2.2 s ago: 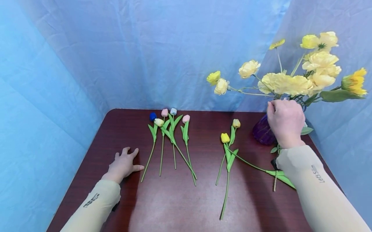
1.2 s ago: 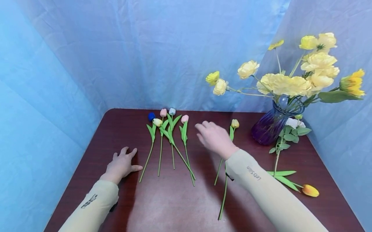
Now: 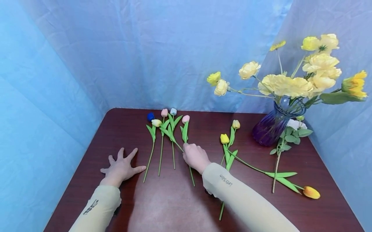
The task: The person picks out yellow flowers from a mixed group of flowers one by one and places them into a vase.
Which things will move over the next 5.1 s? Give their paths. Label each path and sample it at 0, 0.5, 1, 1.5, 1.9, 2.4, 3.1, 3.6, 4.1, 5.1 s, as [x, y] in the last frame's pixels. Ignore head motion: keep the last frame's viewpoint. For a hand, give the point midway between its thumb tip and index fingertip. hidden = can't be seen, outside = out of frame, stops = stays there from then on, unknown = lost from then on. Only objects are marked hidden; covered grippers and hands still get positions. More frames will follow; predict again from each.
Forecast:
cream white tulip: [172, 139] [178, 138] [200, 124] [219, 110] [242, 98] [282, 85] [329, 94] [330, 100] [316, 104] [303, 105]
right hand: [186, 153] [203, 146] [229, 128] [252, 107] [270, 101] [285, 103] [298, 108] [303, 108] [301, 119] [234, 165]

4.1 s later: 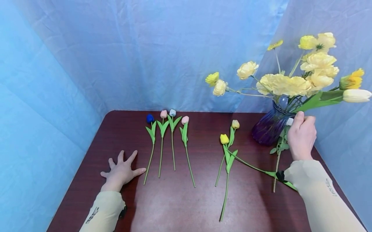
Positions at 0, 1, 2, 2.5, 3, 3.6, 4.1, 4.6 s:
cream white tulip: [314, 102] [300, 105] stops
bright yellow tulip: [228, 169] [228, 169] [216, 158] [215, 142] [225, 124] [231, 117] [257, 101] [286, 89]
right hand: [300, 118] [234, 165] [223, 163] [223, 146] [239, 127] [245, 114] [266, 102] [289, 96]

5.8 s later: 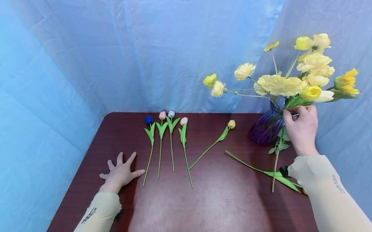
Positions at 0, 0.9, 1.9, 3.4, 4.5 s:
pale yellow tulip: [216, 142] [216, 142] [215, 143] [223, 129] hidden
right hand: [288, 111] [273, 126] [222, 143] [225, 133] unknown

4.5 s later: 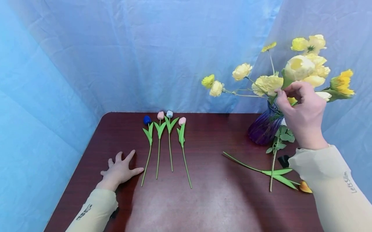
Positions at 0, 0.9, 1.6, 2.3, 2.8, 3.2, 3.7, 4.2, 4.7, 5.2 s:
pale yellow tulip: hidden [300, 84] [295, 100] [293, 105] stops
orange-yellow tulip: [268, 173] [268, 173] [268, 173] [268, 173] [263, 171] [262, 170] [256, 164] [249, 153] [257, 146] [241, 142]
left hand: [140, 160] [179, 177] [180, 188] stops

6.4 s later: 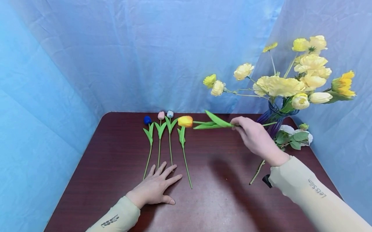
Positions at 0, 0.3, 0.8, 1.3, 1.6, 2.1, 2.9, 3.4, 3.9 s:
orange-yellow tulip: [229, 125] [238, 110] [262, 77] [267, 77] [269, 83] [276, 77] [272, 95] [273, 103] [273, 101]
right hand: [234, 127] [240, 112] [260, 84] [268, 84] [269, 89] [275, 86] [277, 102] [278, 110] [275, 104]

